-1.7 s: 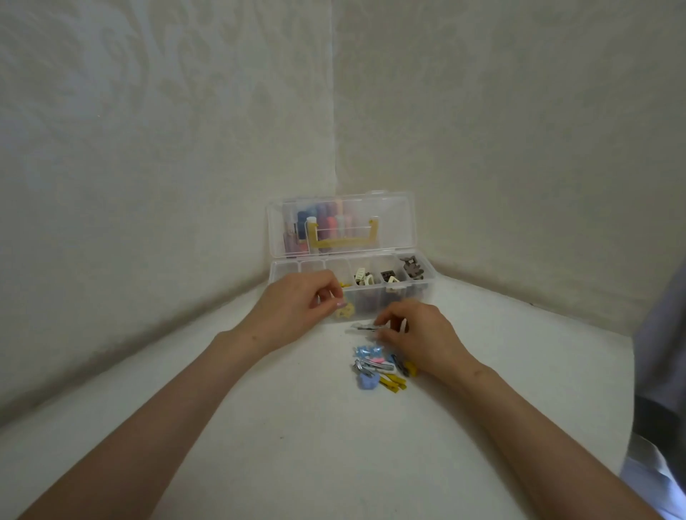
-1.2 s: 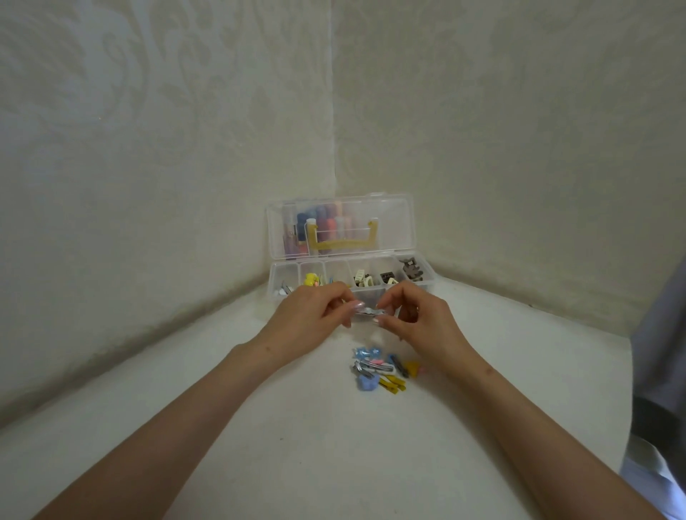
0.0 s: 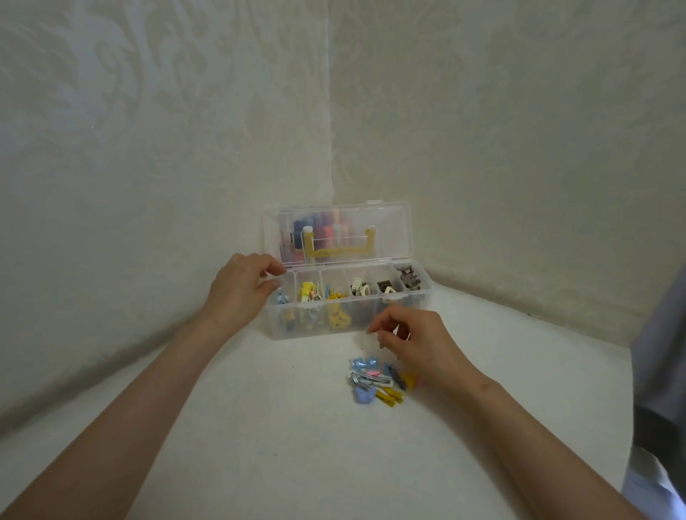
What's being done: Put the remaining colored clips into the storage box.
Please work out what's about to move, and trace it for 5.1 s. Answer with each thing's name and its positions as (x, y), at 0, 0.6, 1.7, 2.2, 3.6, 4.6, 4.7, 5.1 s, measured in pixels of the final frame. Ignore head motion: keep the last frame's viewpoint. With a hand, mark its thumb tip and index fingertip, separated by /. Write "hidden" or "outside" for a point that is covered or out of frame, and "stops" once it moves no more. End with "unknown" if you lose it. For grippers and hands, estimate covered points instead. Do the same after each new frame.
shiny light blue hair clip: (363, 363) (366, 357) (277, 267) (283, 299) hidden hidden hidden hidden
dark hair clip with blue tip: (396, 376) (396, 376) (396, 376) (384, 355) (373, 331) (271, 277) (285, 295) hidden
small pink hair clip: (373, 373) (373, 373) (373, 373) (373, 373) (373, 373) (367, 363) (369, 361) (372, 339)
left hand: (277, 278)/(283, 270) (349, 313)/(355, 309) (272, 257)/(267, 264) (271, 272)/(275, 270) (340, 303)/(340, 298) (266, 271)/(263, 274) (270, 276)/(265, 279) (288, 270)/(284, 280)
right hand: (379, 332)/(370, 332) (370, 358)/(368, 349) (386, 367)/(385, 364) (381, 351)/(376, 347) (372, 334)/(379, 338) (368, 362)/(377, 361) (365, 361)/(378, 360) (379, 336)/(378, 338)

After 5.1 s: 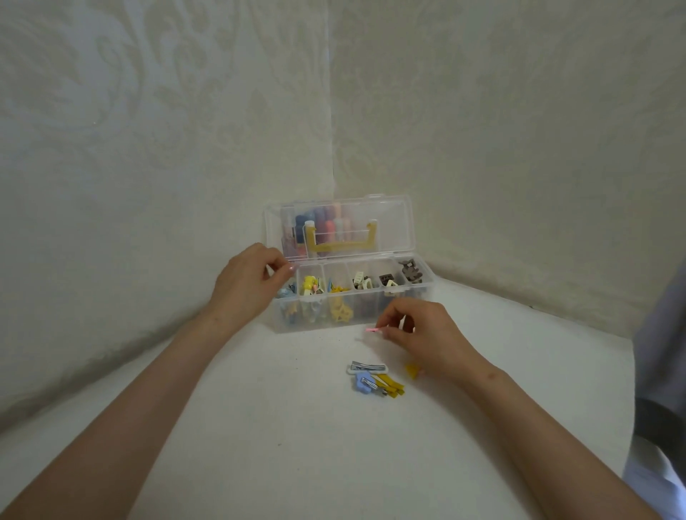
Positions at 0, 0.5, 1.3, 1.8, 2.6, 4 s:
small pink hair clip: (374, 330) (370, 319) (371, 325) (372, 329) (277, 277) hidden
white rectangular hair clip: (367, 367) (367, 367) (367, 367) (367, 367) (368, 364) (327, 272)
left hand: (290, 264)/(287, 274) (361, 311)/(361, 314) (354, 326)/(358, 325) (373, 333)/(365, 323) (277, 272)/(269, 275) (330, 274)/(325, 267)
right hand: (381, 329)/(380, 330) (372, 321)/(373, 320) (362, 347)/(366, 344) (365, 327)/(368, 330) (373, 366)/(377, 356) (360, 358)/(365, 340)

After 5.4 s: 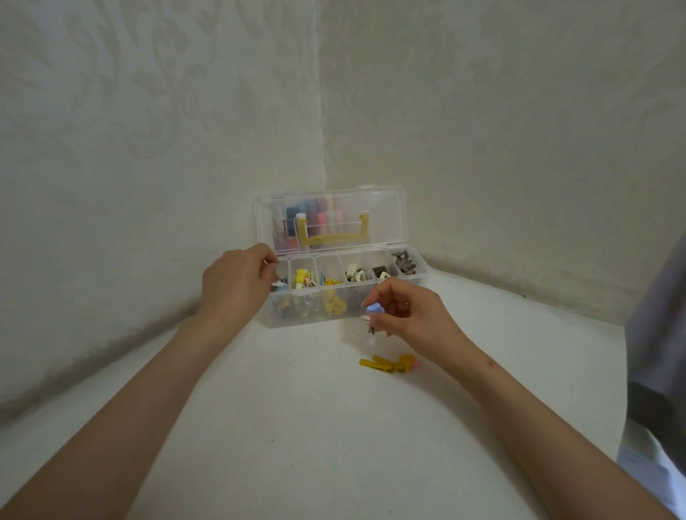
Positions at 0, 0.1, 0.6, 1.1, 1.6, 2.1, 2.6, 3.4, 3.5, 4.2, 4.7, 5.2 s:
periwinkle flower hair clip: (374, 312) (374, 312) (374, 311) (369, 300) (285, 259) (279, 284) stops
long yellow hair clip: (374, 366) (374, 366) (374, 366) (374, 366) (374, 364) (365, 358) (360, 346) (369, 306) (358, 301) hidden hidden (269, 289)
long yellow hair clip: (387, 361) (387, 361) (387, 361) (387, 361) (387, 361) (387, 361) (387, 361) (387, 361) (387, 361) (375, 349) (371, 309) (373, 308)
left hand: (269, 258)/(274, 259) (273, 257)/(277, 260) (279, 265)/(283, 266) (360, 309)/(357, 304) (285, 261)/(280, 258) (277, 268)/(270, 267) (281, 269)/(277, 278) (360, 300)/(356, 304) (351, 291)/(348, 297) (265, 276)/(258, 278) (312, 270)/(309, 272) (362, 298)/(358, 312)
right hand: (368, 318)/(367, 310) (370, 317)/(368, 310) (372, 313)/(366, 307) (371, 307)/(373, 295) (374, 373)/(378, 354) (366, 360)/(374, 354) (371, 347)/(369, 345) (376, 313)/(374, 298) (374, 319)/(373, 304) (374, 350)/(384, 347) (381, 318)/(378, 311) (377, 319)/(374, 309)

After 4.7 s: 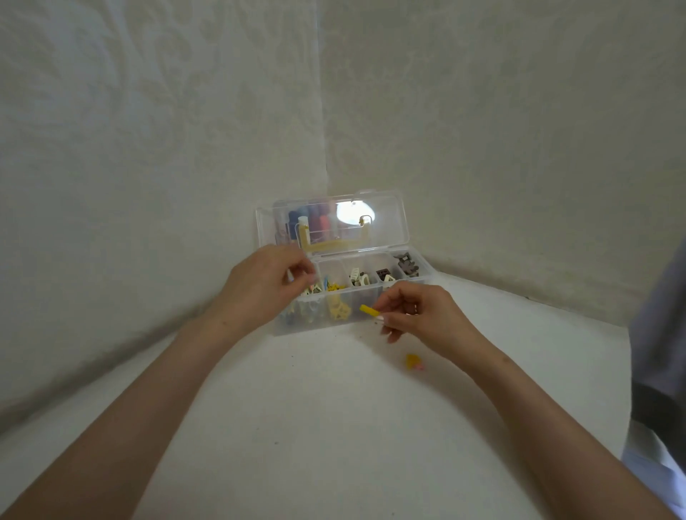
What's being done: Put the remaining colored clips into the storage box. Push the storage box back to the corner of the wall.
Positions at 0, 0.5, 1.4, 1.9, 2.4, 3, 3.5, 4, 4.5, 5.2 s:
long yellow hair clip: (371, 312) (371, 311) (269, 282) hidden hidden hidden hidden hidden hidden hidden
orange-yellow and pink hair clip: (414, 361) (414, 361) hidden hidden (341, 306) (290, 289) (294, 290) (294, 290) hidden hidden
left hand: (314, 273)/(311, 275) (364, 300)/(360, 314) (260, 262)/(262, 272) (284, 258)/(286, 261) (263, 252)/(271, 254) (244, 263)/(250, 252) (271, 254)/(264, 240) (245, 236)/(261, 240) (280, 281)/(267, 265) (322, 300)/(288, 267)
right hand: (383, 320)/(379, 313) (379, 321)/(376, 312) (380, 365)/(381, 353) (364, 353)/(361, 346) (343, 311)/(336, 298) (289, 278)/(274, 263) (430, 239)/(431, 229) (453, 201)/(421, 214) (431, 265)/(425, 248) (398, 297)/(417, 266)

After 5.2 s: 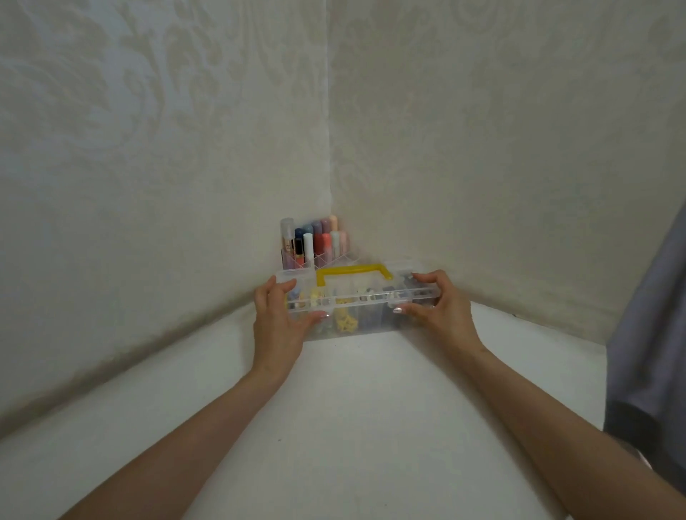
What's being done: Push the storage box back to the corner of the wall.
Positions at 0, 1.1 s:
clear storage box with yellow handle: (356, 301) (453, 294)
left hand: (324, 311)/(294, 280) (401, 282)/(391, 254)
right hand: (394, 310)/(413, 282) (492, 312)/(514, 293)

